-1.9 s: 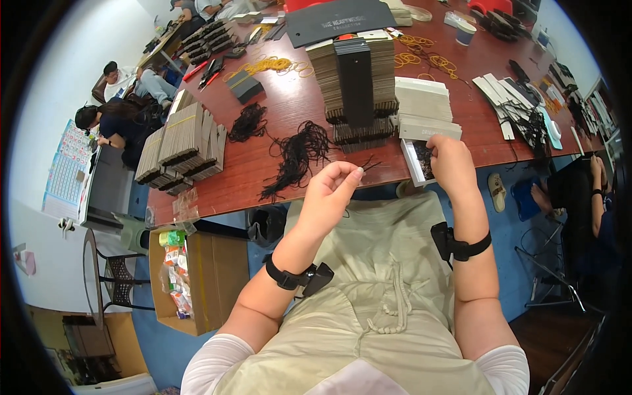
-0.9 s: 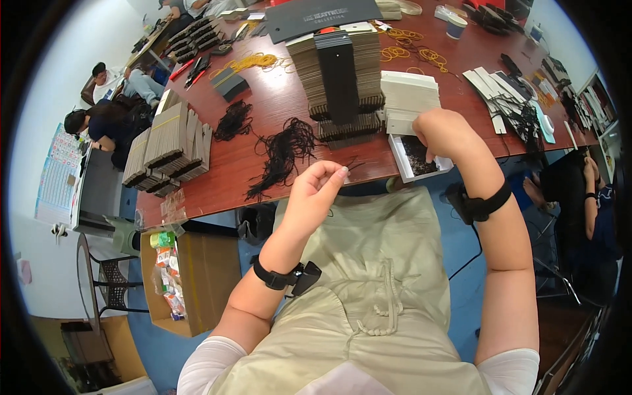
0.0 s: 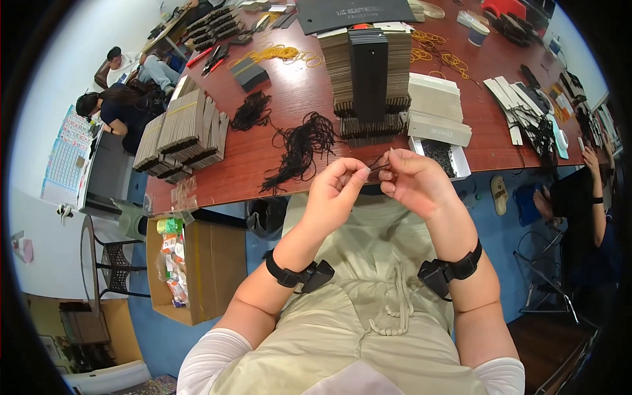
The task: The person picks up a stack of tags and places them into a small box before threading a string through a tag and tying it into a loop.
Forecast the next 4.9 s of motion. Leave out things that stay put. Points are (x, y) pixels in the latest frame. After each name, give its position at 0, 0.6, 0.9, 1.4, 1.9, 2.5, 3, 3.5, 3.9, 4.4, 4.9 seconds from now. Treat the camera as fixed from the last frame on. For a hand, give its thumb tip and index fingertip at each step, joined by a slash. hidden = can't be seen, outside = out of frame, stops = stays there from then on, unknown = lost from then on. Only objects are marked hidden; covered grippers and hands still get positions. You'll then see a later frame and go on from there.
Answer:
black string: (374, 166) (374, 161) (375, 167) (366, 185) (377, 167) (378, 168) (376, 172) (381, 169) (379, 170) (368, 179) (369, 186)
left hand: (365, 172)/(366, 171) (364, 168)/(367, 169) (369, 171)/(371, 172) (358, 185)/(355, 184) (364, 174)/(364, 173) (362, 182)/(365, 173) (363, 187)/(363, 180) (359, 170)/(365, 167) (362, 179)/(368, 170) (356, 184)/(360, 181) (357, 195)/(359, 193)
right hand: (393, 151)/(388, 154) (377, 161)/(371, 154) (383, 158)/(376, 157) (372, 190)/(372, 182) (373, 179)/(377, 175) (381, 169)/(386, 171) (377, 176)/(384, 176) (378, 179)/(386, 178) (377, 180)/(385, 178) (384, 175)/(380, 163) (378, 189)/(377, 187)

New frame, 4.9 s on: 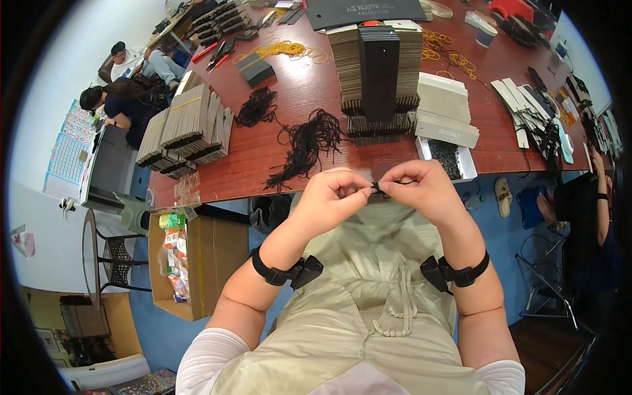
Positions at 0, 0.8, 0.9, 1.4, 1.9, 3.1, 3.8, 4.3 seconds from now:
black string: (376, 186) (378, 210) (384, 197) (379, 176) (378, 162) (371, 74) (366, 79) (368, 92)
grey paper tag: (447, 129) (447, 129) (447, 129) (435, 126) (404, 87) (394, 82) (395, 84) (361, 112)
left hand: (363, 194)/(366, 192) (375, 177)/(385, 195) (382, 173)/(392, 198) (374, 178)/(378, 197) (373, 162)/(379, 173) (351, 93)/(352, 103) (349, 98)/(350, 107) (354, 103)/(358, 110)
right hand: (385, 189)/(384, 187) (396, 204)/(396, 196) (398, 194)/(398, 182) (449, 139)/(447, 126) (411, 95)/(420, 84) (389, 94)/(415, 84) (387, 100)/(412, 94) (379, 83)/(379, 77)

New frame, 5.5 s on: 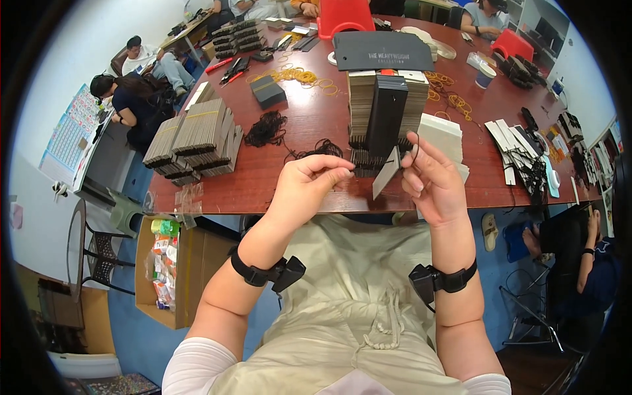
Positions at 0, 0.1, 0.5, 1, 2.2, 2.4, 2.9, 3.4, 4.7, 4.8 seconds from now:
black string: (403, 158) (397, 162) (388, 158) (391, 168) (509, 203) (488, 204) stops
grey paper tag: (386, 173) (390, 177) (372, 180) (369, 186) (503, 170) (489, 179) stops
black string: hidden hidden hidden hidden hidden hidden (344, 204) (340, 209) (375, 194) (374, 195)
left hand: (345, 176)/(351, 170) (347, 168)/(353, 159) (370, 178)/(373, 150) (372, 205)/(377, 173) (335, 196)/(330, 180) (335, 186)/(330, 183) (341, 198)/(341, 201) (305, 143)/(315, 144) (370, 199)/(375, 198) (369, 199)/(373, 200)
right hand: (419, 154)/(403, 137) (406, 160)/(396, 140) (393, 160)/(385, 149) (415, 155)/(403, 145) (515, 195)/(509, 201) (503, 201)/(510, 201) (353, 206)/(350, 191) (369, 264)/(375, 260) (381, 188)/(375, 184) (383, 187)/(377, 183)

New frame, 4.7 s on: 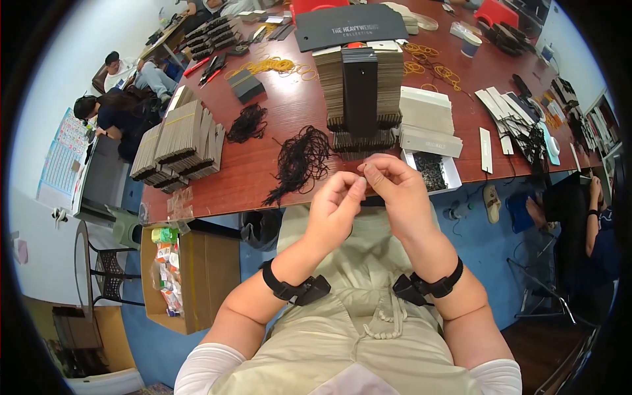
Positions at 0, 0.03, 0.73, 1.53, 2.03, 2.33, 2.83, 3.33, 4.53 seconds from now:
black string: (361, 178) (360, 178) (365, 183) (375, 187) (376, 187) (372, 186) (371, 185) (372, 186) (373, 203)
left hand: (355, 183)/(362, 181) (356, 184)/(361, 184) (358, 188)/(362, 192) (364, 193)/(368, 194) (365, 195)/(368, 193) (363, 192)/(366, 190) (360, 190)/(363, 187) (363, 191)/(367, 188) (362, 209)/(360, 210)
right hand: (367, 171)/(360, 166) (369, 169)/(362, 166) (430, 169)/(425, 167) (391, 189)/(404, 175) (388, 192)/(399, 178) (388, 196)/(396, 182) (384, 193)/(394, 183) (377, 189)/(389, 182) (386, 197)/(383, 193)

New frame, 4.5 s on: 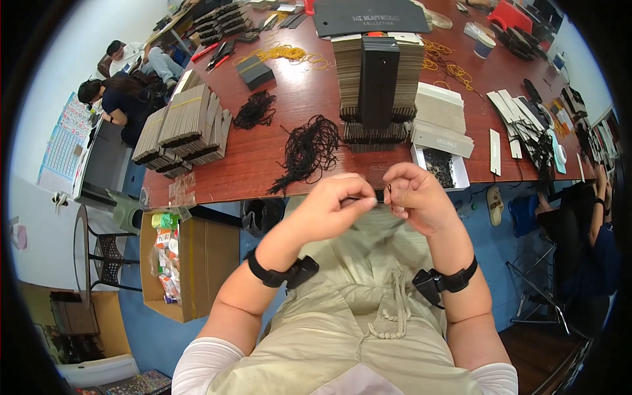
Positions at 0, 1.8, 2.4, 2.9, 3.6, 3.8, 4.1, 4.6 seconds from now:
black string: (381, 197) (405, 184) (377, 177) (377, 182) (371, 186) (378, 188) (372, 200) (370, 193)
left hand: (370, 202)/(368, 204) (378, 189)/(376, 181) (365, 171)/(369, 172) (368, 179)/(369, 179) (358, 179)/(358, 184) (359, 179)/(361, 179) (373, 176)/(382, 202) (368, 183)/(370, 201)
right hand: (395, 191)/(392, 187) (392, 192)/(400, 190) (397, 180)/(400, 173) (385, 189)/(382, 185) (382, 194)/(381, 190) (395, 193)/(396, 187) (400, 182)/(402, 167) (439, 141)/(445, 116)

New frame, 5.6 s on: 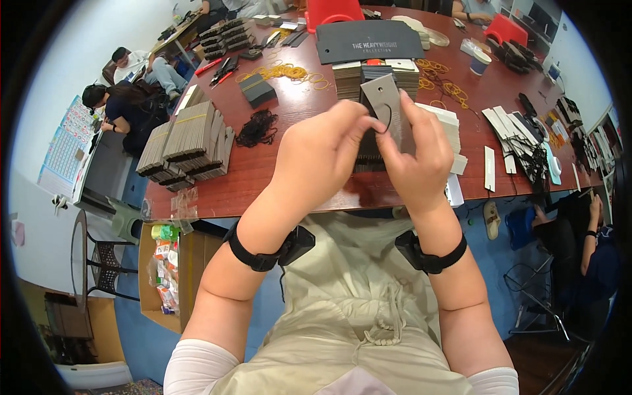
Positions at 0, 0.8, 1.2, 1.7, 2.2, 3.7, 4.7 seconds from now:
black string: (386, 115) (354, 117) (352, 120) (355, 122) (353, 123) (394, 144) (378, 162)
grey paper tag: (388, 109) (391, 117) (393, 119) (399, 115) (351, 138) (368, 186) (370, 192)
left hand: (366, 118)/(359, 118) (340, 134)/(338, 133) (342, 141)/(340, 138) (343, 143)/(341, 142) (344, 149)/(347, 154) (348, 183)/(346, 180) (367, 196)/(373, 172)
right hand: (381, 124)/(403, 93) (375, 132)/(405, 117) (384, 133)/(412, 123) (402, 135)/(420, 130) (369, 104)/(366, 106) (426, 117)/(415, 121) (375, 159)/(368, 161)

